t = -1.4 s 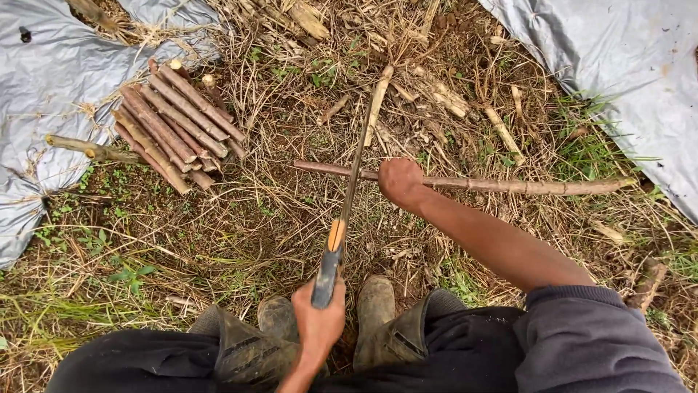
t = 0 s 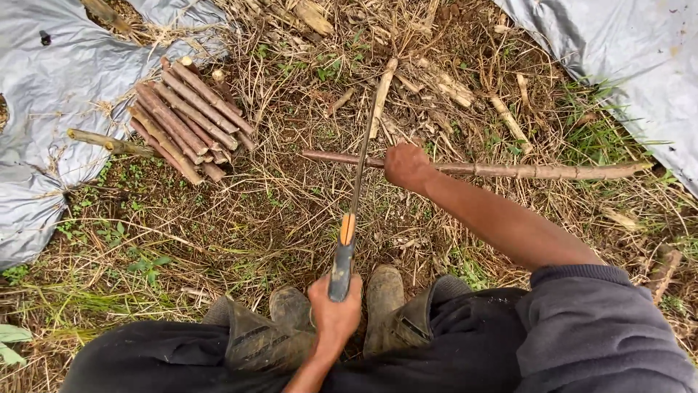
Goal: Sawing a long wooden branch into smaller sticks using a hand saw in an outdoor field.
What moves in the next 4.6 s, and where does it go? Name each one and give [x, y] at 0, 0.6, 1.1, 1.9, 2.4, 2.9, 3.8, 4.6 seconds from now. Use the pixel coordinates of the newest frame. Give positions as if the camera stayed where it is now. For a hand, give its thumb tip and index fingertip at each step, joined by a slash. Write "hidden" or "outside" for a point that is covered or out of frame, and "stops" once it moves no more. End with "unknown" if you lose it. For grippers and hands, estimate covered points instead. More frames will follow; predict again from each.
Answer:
hand saw with orange and black handle: [352, 207] [348, 207] [348, 200] [353, 209] [338, 250] [345, 214] [319, 269] [326, 247]
long wooden branch: [474, 169] [467, 184] [460, 177] [456, 192] [453, 191] [458, 192] stops
left hand: [355, 288]/[357, 296] [341, 272]/[337, 290] [341, 263]/[337, 280] [350, 271]/[348, 282] [327, 330]/[317, 339] [333, 290]/[329, 302] [299, 354]/[298, 355] [314, 321]/[302, 341]
right hand: [395, 166]/[401, 176] [391, 175]/[395, 172] [393, 173]/[401, 176] [394, 178]/[401, 188] stops

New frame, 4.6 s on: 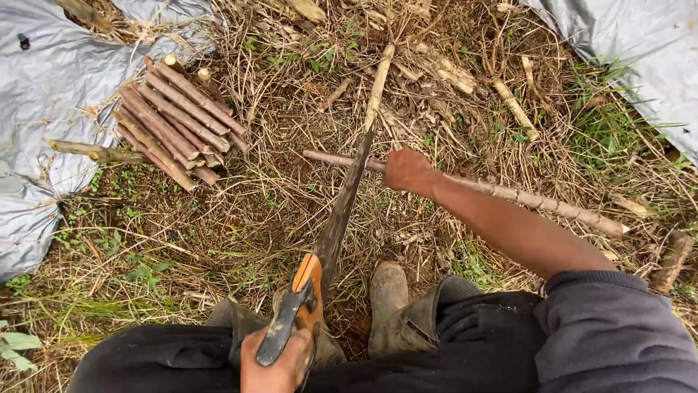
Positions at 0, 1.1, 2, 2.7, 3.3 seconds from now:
hand saw with orange and black handle: [324, 249] [339, 196] [329, 245] [336, 195] [176, 184]
long wooden branch: [464, 184] [464, 183] [502, 190] [401, 149] [346, 178]
left hand: [314, 325]/[302, 347] [318, 259]/[320, 276] [320, 322]/[315, 351] [329, 268]/[329, 287] [154, 296]/[149, 349]
right hand: [393, 172]/[398, 181] [382, 182]/[396, 174] [390, 174]/[396, 177] [396, 159]/[407, 165] [343, 170]/[353, 163]

